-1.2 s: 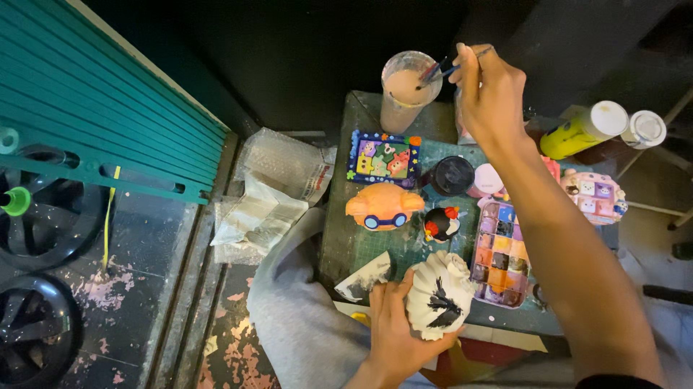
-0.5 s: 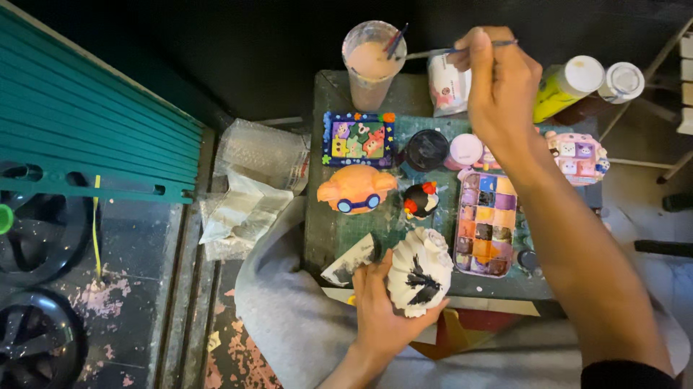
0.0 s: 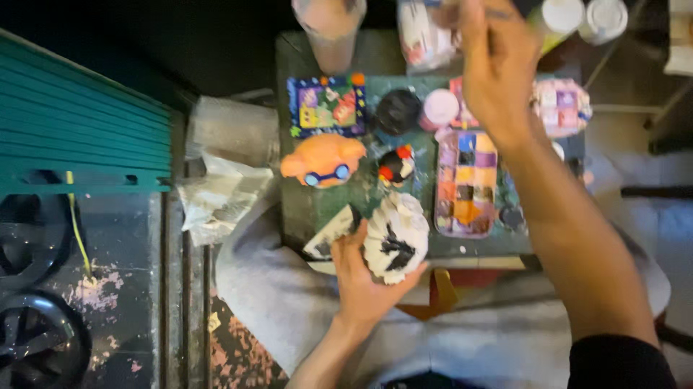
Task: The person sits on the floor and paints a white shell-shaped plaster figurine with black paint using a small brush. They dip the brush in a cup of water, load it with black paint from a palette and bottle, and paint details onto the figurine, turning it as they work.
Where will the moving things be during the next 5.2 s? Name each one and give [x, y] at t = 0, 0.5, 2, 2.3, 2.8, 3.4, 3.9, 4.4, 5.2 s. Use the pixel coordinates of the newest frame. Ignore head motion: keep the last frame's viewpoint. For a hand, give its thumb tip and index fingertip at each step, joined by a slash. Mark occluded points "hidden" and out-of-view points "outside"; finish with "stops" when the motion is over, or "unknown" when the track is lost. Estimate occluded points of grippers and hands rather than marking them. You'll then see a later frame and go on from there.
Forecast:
small blue-handled paintbrush: [457, 5] [547, 168] [521, 177] [544, 176] [472, 274] [487, 283] [492, 291] [453, 246] [418, 153]
right hand: [466, 7]/[444, 18] [563, 163]/[546, 170] [507, 171]/[514, 170] [551, 171]/[541, 176] [484, 282]/[478, 271] [493, 290]/[486, 277] [502, 290]/[500, 287] [466, 237]/[465, 240] [419, 145]/[425, 159]

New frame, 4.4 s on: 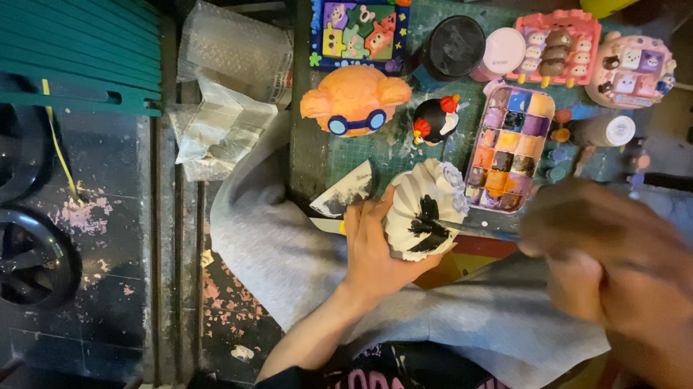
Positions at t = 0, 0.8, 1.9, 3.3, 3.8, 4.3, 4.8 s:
small blue-handled paintbrush: [523, 240] [487, 108] [462, 171] [500, 260] [515, 256] [507, 270] [524, 276]
right hand: [547, 232]/[539, 234] [493, 97]/[494, 118] [452, 171]/[461, 161] [491, 286]/[490, 257] [520, 276]/[515, 257] [506, 296]/[509, 269] [520, 285]/[516, 269]

